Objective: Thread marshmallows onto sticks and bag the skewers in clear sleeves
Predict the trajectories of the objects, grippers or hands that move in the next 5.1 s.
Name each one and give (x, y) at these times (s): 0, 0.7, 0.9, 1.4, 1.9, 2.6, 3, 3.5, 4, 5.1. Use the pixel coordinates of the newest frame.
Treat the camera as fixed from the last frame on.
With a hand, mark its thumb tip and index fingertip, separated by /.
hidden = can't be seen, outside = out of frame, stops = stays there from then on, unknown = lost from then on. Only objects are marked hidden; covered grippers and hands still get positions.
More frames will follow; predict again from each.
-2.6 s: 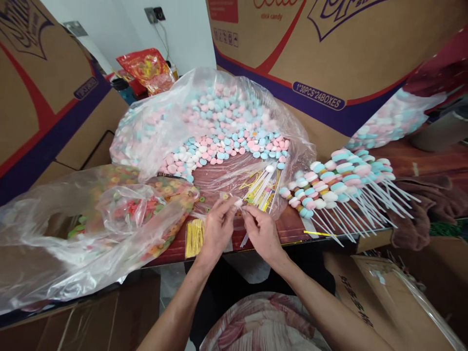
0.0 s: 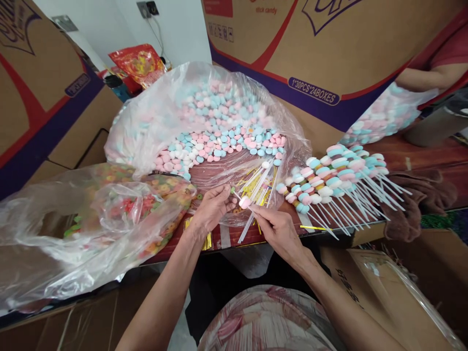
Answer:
white skewer stick: (249, 206) (246, 209) (245, 207) (254, 199) (253, 199) (251, 200) (251, 202) (247, 203) (247, 203) (268, 196)
pink and white marshmallow: (245, 202) (241, 203) (240, 202) (251, 194) (250, 194) (247, 195) (247, 196) (244, 198) (243, 197) (264, 191)
green gummy ring: (233, 190) (230, 195) (233, 193) (247, 191) (247, 190) (245, 191) (245, 192) (241, 194) (240, 193) (263, 187)
blue and pink marshmallow: hidden hidden hidden hidden hidden hidden (218, 167) (224, 177) (230, 182) (261, 182)
left hand: (235, 186)/(236, 189) (231, 187)/(234, 188) (232, 190)/(233, 188) (228, 168)/(231, 167) (209, 151)/(212, 152) (218, 158)/(217, 159) (219, 169)/(221, 162) (228, 180)/(225, 173) (229, 185)/(232, 177) (244, 167)/(247, 164)
right hand: (255, 214)/(243, 205) (252, 213)/(243, 213) (250, 212)/(246, 218) (255, 203)/(251, 209) (255, 201)/(251, 208) (254, 202)/(252, 211) (254, 203)/(251, 211) (249, 206)/(243, 208) (248, 205)/(246, 211) (269, 198)/(265, 207)

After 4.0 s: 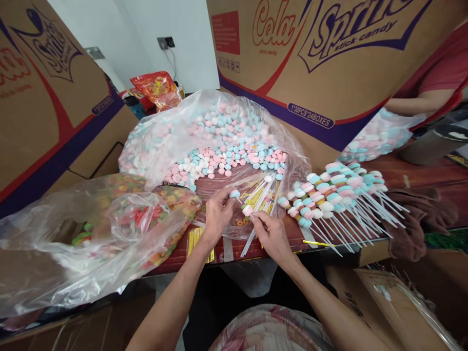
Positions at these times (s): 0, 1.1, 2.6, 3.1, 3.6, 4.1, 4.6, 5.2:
white skewer stick: (252, 215) (272, 209) (260, 218) (251, 228) (249, 229) (248, 228) (250, 216) (250, 217)
pink and white marshmallow: (248, 210) (268, 204) (256, 214) (247, 223) (245, 224) (244, 223) (247, 211) (247, 212)
green gummy ring: (245, 206) (267, 200) (253, 210) (242, 219) (241, 220) (240, 220) (244, 207) (244, 208)
blue and pink marshmallow: (235, 194) (265, 195) (248, 204) (237, 215) (237, 215) (236, 217) (242, 202) (241, 203)
orange gummy ring: hidden hidden (234, 207) (230, 207) (230, 211) (232, 213) (239, 198) (238, 200)
left hand: (234, 197)/(237, 189) (249, 181)/(252, 178) (237, 207)/(236, 208) (232, 207)/(232, 207) (230, 207)/(232, 207) (232, 211)/(235, 212) (213, 172)/(216, 169) (218, 184)/(221, 181)
right hand: (253, 218)/(250, 223) (273, 211)/(269, 220) (261, 222)/(257, 227) (253, 230)/(249, 239) (251, 231)/(248, 240) (248, 229)/(246, 238) (251, 216)/(251, 229) (251, 218)/(249, 228)

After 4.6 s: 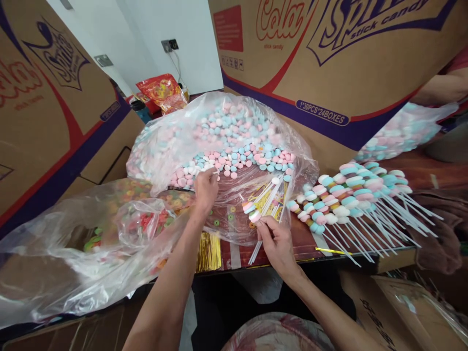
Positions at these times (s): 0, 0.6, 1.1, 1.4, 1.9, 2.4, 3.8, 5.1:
white marshmallow: hidden (226, 187) (230, 185) (231, 187) (239, 199) (235, 194) (237, 202) (236, 200)
left hand: (218, 174)/(221, 172) (224, 186)/(227, 184) (232, 185)/(235, 182) (236, 188)/(237, 190) (238, 199)/(244, 195) (241, 196)/(243, 197) (234, 200)/(242, 197) (236, 202)/(237, 194)

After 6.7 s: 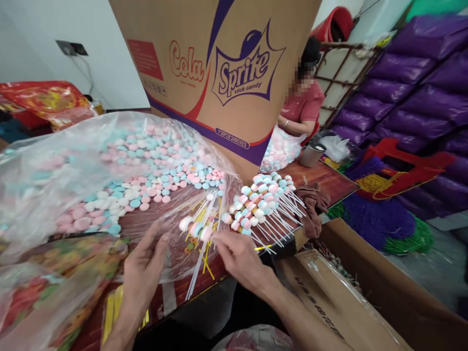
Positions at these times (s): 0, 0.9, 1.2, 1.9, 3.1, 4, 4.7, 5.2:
white skewer stick: hidden hidden hidden hidden hidden (206, 243) (218, 229) (225, 227)
left hand: (168, 236)/(163, 222) (114, 320)/(117, 304) (136, 317)/(113, 297) (131, 276)/(139, 264) (181, 245)/(189, 244) (174, 221)/(178, 222) (211, 195)/(214, 190) (211, 193)/(211, 190)
right hand: (216, 240)/(208, 246) (208, 258)/(202, 258) (203, 279)/(204, 266) (227, 252)/(221, 247) (214, 244)/(213, 238) (212, 248)/(220, 260) (232, 241)/(227, 245) (236, 239)/(230, 242)

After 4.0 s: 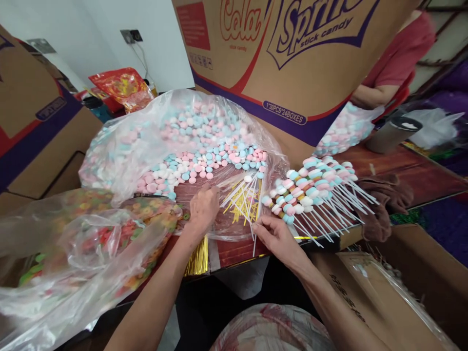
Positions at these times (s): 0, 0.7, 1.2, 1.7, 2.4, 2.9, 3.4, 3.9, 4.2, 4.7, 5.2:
white skewer stick: (247, 218) (259, 208) (266, 206) (214, 248) (253, 233) (239, 230) (240, 227) (232, 229) (232, 229) (227, 231) (233, 226)
blue and white marshmallow: hidden hidden (247, 168) (212, 199) (219, 206) (220, 209) (221, 214) (214, 215) (216, 215) (220, 219) (226, 220)
left hand: (217, 194)/(219, 195) (251, 173)/(254, 169) (251, 171)/(251, 169) (219, 201)/(219, 202) (223, 207)/(223, 203) (218, 208)/(222, 204) (220, 217)/(222, 210) (218, 217)/(216, 209) (218, 219)/(216, 210) (220, 223)/(223, 215) (210, 198)/(215, 199)
right hand: (253, 224)/(260, 236) (273, 221)/(267, 224) (277, 220)/(271, 222) (236, 258)/(231, 263) (269, 245)/(263, 254) (254, 243)/(249, 248) (250, 235)/(245, 241) (243, 238)/(232, 231) (241, 238)/(231, 233) (232, 233)/(224, 238) (238, 230)/(235, 236)

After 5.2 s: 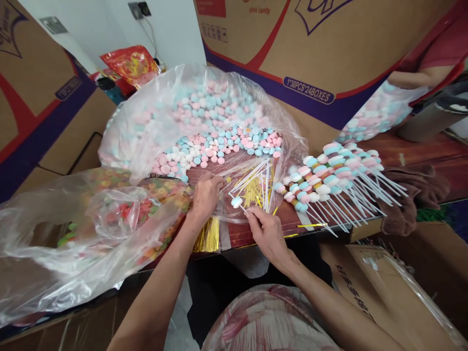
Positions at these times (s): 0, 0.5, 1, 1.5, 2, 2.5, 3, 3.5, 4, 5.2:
white skewer stick: (244, 209) (241, 210) (242, 209) (241, 208) (236, 209) (234, 212) (241, 211) (238, 214) stops
blue and white marshmallow: (237, 202) (233, 203) (235, 202) (234, 200) (228, 201) (227, 206) (238, 206) (234, 211) stops
yellow-orange gummy ring: hidden hidden (224, 184) (226, 192) (221, 194) (222, 200) (234, 202) (230, 206) stops
pink marshmallow: hidden hidden hidden hidden hidden hidden hidden (220, 160) (220, 160) (220, 171)
left hand: (220, 181)/(225, 182) (225, 178)/(231, 179) (227, 182)/(227, 177) (228, 191)/(225, 189) (220, 190)/(216, 190) (221, 197)/(214, 194) (218, 190)/(218, 189) (202, 164)/(205, 163) (212, 161)/(218, 158) (217, 173)/(223, 166)
right hand: (249, 212)/(245, 218) (248, 214)/(243, 220) (248, 213)/(245, 219) (246, 211)/(245, 221) (241, 214)/(237, 221) (239, 217)/(238, 225) (243, 213)/(244, 225) (242, 214)/(237, 221) stops

